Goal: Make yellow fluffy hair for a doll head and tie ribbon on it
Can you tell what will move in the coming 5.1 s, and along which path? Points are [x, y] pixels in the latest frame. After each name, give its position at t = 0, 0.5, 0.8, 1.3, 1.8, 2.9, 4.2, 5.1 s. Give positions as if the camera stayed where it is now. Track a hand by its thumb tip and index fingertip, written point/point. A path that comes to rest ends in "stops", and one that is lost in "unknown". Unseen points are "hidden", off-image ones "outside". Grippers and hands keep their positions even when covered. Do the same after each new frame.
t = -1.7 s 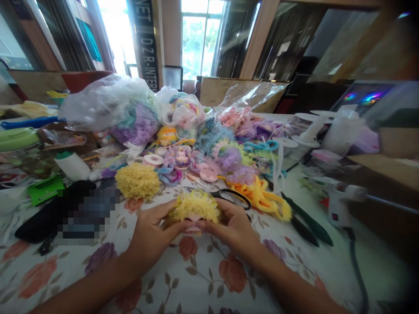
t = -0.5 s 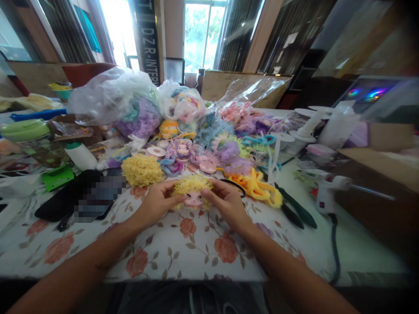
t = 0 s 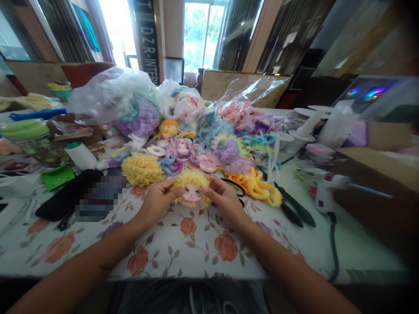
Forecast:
ball of yellow fluffy yarn: [142, 169] [142, 169] [142, 169] [142, 169] [142, 169] [142, 169] [139, 149] [144, 92]
left hand: [185, 189]/[188, 183] [188, 192]/[190, 182] [185, 188]/[187, 174] [185, 186]/[189, 188] [179, 179]/[178, 173] [182, 185]/[179, 184] [136, 150]/[137, 140] [142, 96]/[142, 84]
right hand: [200, 188]/[198, 180] [198, 192]/[198, 188] [197, 190]/[198, 185] [195, 190]/[199, 188] [200, 185]/[200, 183] [197, 186]/[198, 182] [201, 172]/[198, 171] [149, 165]/[153, 156]

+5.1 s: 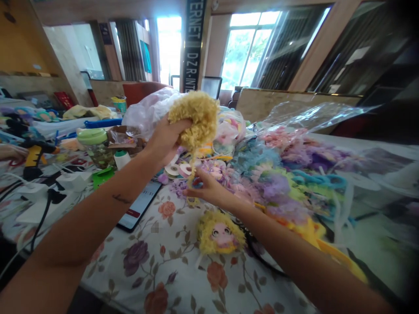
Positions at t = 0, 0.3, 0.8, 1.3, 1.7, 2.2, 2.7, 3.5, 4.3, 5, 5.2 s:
ball of yellow fluffy yarn: [194, 120] [137, 79] [213, 161] [223, 158] [200, 175] [213, 167] [240, 148] [249, 153] [243, 157] [200, 159] [190, 159]
blue, pink and purple yarn piece: hidden hidden hidden [199, 189] [181, 200] [204, 190] [204, 191] [208, 169] [222, 192] [212, 190] [212, 190]
left hand: [193, 123]/[194, 112] [145, 98]/[137, 73] [209, 179]/[212, 142] [180, 196]/[182, 195] [160, 209]/[163, 213] [193, 200]/[198, 190] [184, 194]/[183, 193] [211, 167]/[202, 165] [207, 196]/[212, 194] [242, 284]/[239, 279] unknown
right hand: [183, 189]/[186, 179] [192, 177]/[195, 187] [204, 162]/[202, 151] [223, 156]/[223, 149] [199, 176]/[197, 169] [213, 166]/[212, 163] [242, 146]/[243, 139] [254, 151]/[253, 145] [246, 155]/[246, 149] unknown

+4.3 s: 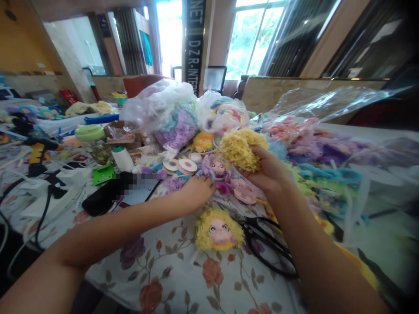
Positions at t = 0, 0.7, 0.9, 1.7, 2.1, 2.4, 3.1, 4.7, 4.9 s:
ball of yellow fluffy yarn: [243, 150] [200, 153] [190, 154] stops
white spool of pink ribbon: [187, 165] [187, 165] [187, 165] [187, 165] [187, 165] [191, 169] [188, 166] [196, 181] [185, 188]
thin pink ribbon strand: hidden hidden hidden hidden hidden hidden hidden [224, 206] [228, 237]
blue, pink and purple yarn piece: [221, 187] [210, 185] stops
left hand: [205, 191]/[211, 189] [232, 285]/[231, 279] unknown

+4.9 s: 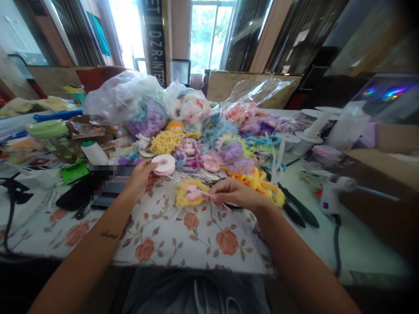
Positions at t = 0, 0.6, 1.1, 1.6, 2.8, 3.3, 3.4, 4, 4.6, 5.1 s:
white spool of pink ribbon: [163, 165] [142, 161] [154, 171] [157, 178] stops
thin pink ribbon strand: [200, 191] [233, 227] [272, 155] [217, 180] [194, 186] [196, 175] [224, 165] [202, 180] [197, 182] [198, 185]
left hand: [159, 163]/[158, 162] [147, 158]/[142, 154] [158, 165]/[157, 163] [185, 176]/[186, 165] [187, 190]/[187, 190] [171, 174]/[172, 181] [167, 171]/[166, 184] [201, 175]/[202, 169] [198, 183]/[201, 180] [199, 183]/[199, 179]
right hand: [211, 198]/[208, 204] [265, 239]/[254, 247] [320, 155]/[326, 157] [234, 178]/[228, 181] [199, 199]/[197, 203] [222, 181]/[217, 184] [236, 176]/[231, 178] [206, 191]/[199, 193] [196, 188]/[201, 192] [197, 188]/[201, 194]

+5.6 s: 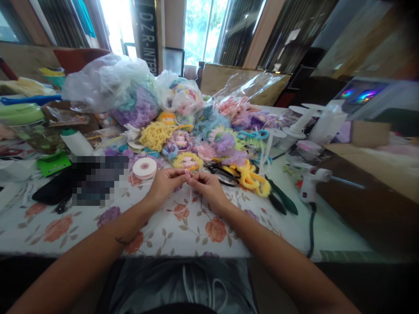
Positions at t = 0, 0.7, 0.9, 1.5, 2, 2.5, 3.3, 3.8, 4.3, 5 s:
left hand: [190, 176]/[191, 173] [189, 175]/[187, 174] [189, 175]/[186, 174] [192, 179]/[190, 181] [193, 186]/[187, 175] [193, 183]/[194, 183] [183, 166]/[181, 167] [185, 169]/[184, 169] [189, 172]/[188, 172] [190, 172]/[190, 174]
right hand: [187, 178]/[192, 186] [185, 181]/[189, 187] [185, 181]/[189, 187] [187, 177]/[189, 179] [190, 175]/[191, 180] [192, 173]/[195, 180] [183, 183]/[184, 187] [200, 171]/[200, 174] [201, 170]/[197, 171] [200, 171]/[197, 169]

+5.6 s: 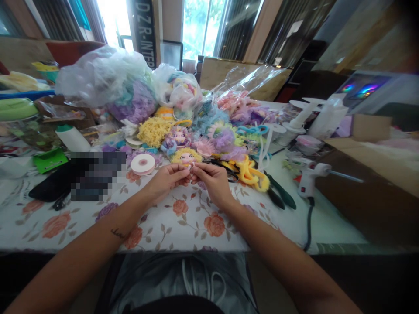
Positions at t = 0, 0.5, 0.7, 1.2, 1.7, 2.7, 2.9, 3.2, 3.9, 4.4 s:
left hand: [190, 171]/[190, 174] [192, 173]/[188, 178] [193, 174]/[189, 179] [185, 164]/[184, 166] [185, 163]/[183, 165] [191, 171]/[190, 172] stops

